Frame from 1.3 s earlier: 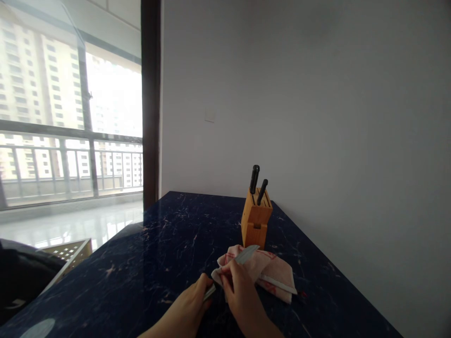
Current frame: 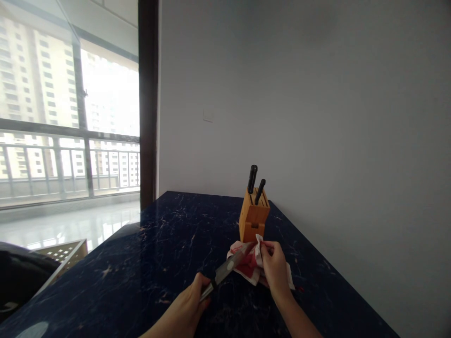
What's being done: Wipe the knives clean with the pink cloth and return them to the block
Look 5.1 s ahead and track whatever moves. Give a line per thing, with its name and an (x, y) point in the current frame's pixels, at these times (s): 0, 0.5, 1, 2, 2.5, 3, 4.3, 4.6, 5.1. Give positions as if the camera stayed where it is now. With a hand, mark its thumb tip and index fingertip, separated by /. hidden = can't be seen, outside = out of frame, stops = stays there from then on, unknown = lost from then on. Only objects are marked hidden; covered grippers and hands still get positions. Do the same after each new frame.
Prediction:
pink patterned cloth: (255, 265) (262, 266) (260, 266) (261, 266) (265, 264) (267, 265) (260, 267) stops
right hand: (263, 242)/(263, 244) (234, 257)/(231, 256) (228, 278)/(218, 266) (225, 274)/(218, 269) (249, 249)/(247, 250) (245, 254)/(242, 253) (218, 274)/(212, 271) (220, 275)/(215, 275) (221, 276)/(212, 278)

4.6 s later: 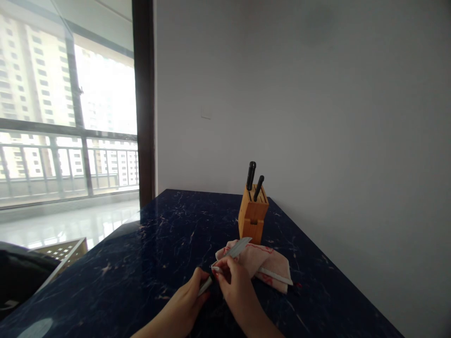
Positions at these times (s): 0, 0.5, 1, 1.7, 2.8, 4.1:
right hand: (219, 271)/(214, 270) (220, 271)/(211, 274) (222, 276)/(217, 276) (224, 271)/(219, 269) (224, 279)/(218, 278) (233, 260)/(229, 263)

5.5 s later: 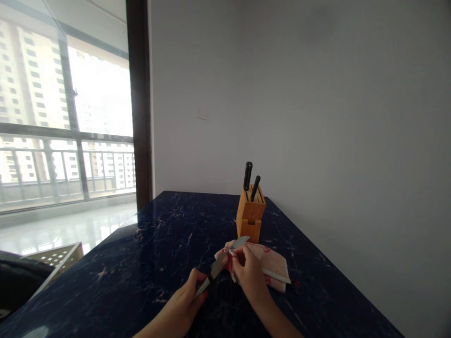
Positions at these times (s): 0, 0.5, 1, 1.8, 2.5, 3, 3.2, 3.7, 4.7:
large steel kitchen knife: (218, 267) (205, 244) (201, 243) (192, 244) (185, 257) (179, 253) (186, 260) (182, 264) (192, 273)
pink patterned cloth: (260, 260) (255, 262) stops
left hand: (205, 291)/(206, 286) (200, 265)/(202, 267) (199, 263)/(208, 260) (204, 268)/(210, 258) (188, 253)/(183, 281) (185, 249)/(180, 276) (195, 257)/(194, 281) (192, 261)/(193, 278) (198, 270)/(202, 276)
right hand: (235, 256)/(232, 256) (219, 270)/(213, 270) (217, 270)/(212, 267) (209, 283)/(206, 267) (219, 268)/(221, 262) (239, 245)/(237, 250) (228, 253)/(227, 258) (228, 250)/(226, 255) (218, 266)/(214, 270)

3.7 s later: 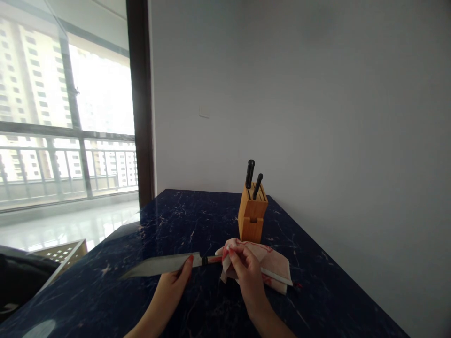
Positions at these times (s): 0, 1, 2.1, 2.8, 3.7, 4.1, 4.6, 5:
large steel kitchen knife: (185, 262) (194, 271) (190, 270) (188, 267) (187, 266) (176, 257) (179, 259) (182, 261)
left hand: (195, 258)/(195, 275) (201, 268)/(205, 274) (200, 267)/(203, 277) (195, 260)/(188, 284) (197, 259)/(187, 285) (180, 250)/(176, 277) (186, 252)/(182, 281) (190, 254)/(188, 283)
right hand: (231, 248)/(228, 253) (221, 264)/(217, 268) (213, 272)/(210, 268) (218, 278)/(215, 270) (216, 270)/(206, 269) (224, 256)/(220, 259) (227, 252)/(225, 256) (231, 249)/(230, 258)

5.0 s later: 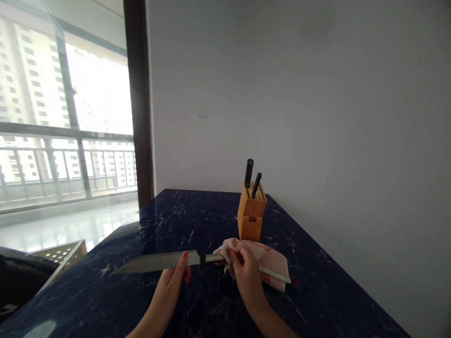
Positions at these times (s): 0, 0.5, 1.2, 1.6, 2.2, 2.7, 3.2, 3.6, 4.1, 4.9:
large steel kitchen knife: (181, 260) (185, 263) (185, 262) (194, 249) (185, 250) (188, 258) (187, 257) (188, 262) stops
left hand: (189, 253)/(187, 281) (195, 257)/(190, 285) (193, 255)/(189, 286) (201, 260)/(195, 280) (192, 251)/(197, 253) (199, 259)/(198, 257) (195, 255)/(194, 258) (202, 262)/(201, 270) (201, 260)/(201, 269) (201, 260)/(203, 266)
right hand: (230, 248)/(229, 257) (220, 259)/(216, 265) (219, 270)/(211, 259) (219, 266)/(214, 257) (214, 271)/(212, 269) (207, 284)/(212, 271) (210, 277)/(213, 279) (213, 271)/(208, 275) (217, 265)/(214, 270) (219, 272)/(209, 271)

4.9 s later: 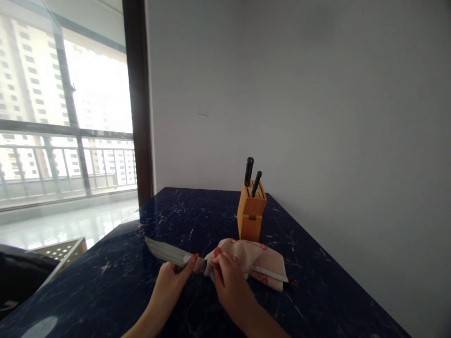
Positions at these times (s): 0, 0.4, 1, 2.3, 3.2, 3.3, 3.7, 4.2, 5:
large steel kitchen knife: (185, 258) (190, 263) (189, 260) (180, 251) (184, 253) (183, 254) (185, 259) (176, 252) (191, 263)
left hand: (200, 257)/(202, 263) (204, 262)/(204, 267) (201, 259)/(202, 265) (187, 245)/(189, 253) (190, 250)/(191, 255) (190, 251)/(191, 254) (198, 258)/(198, 257) (188, 249)/(184, 252) (205, 262)/(203, 270)
right hand: (218, 270)/(209, 268) (215, 269)/(209, 270) (211, 268)/(208, 270) (225, 250)/(221, 253) (226, 252)/(224, 255) (225, 253)/(224, 255) (223, 255)/(220, 256) (232, 247)/(228, 248) (213, 264)/(213, 267)

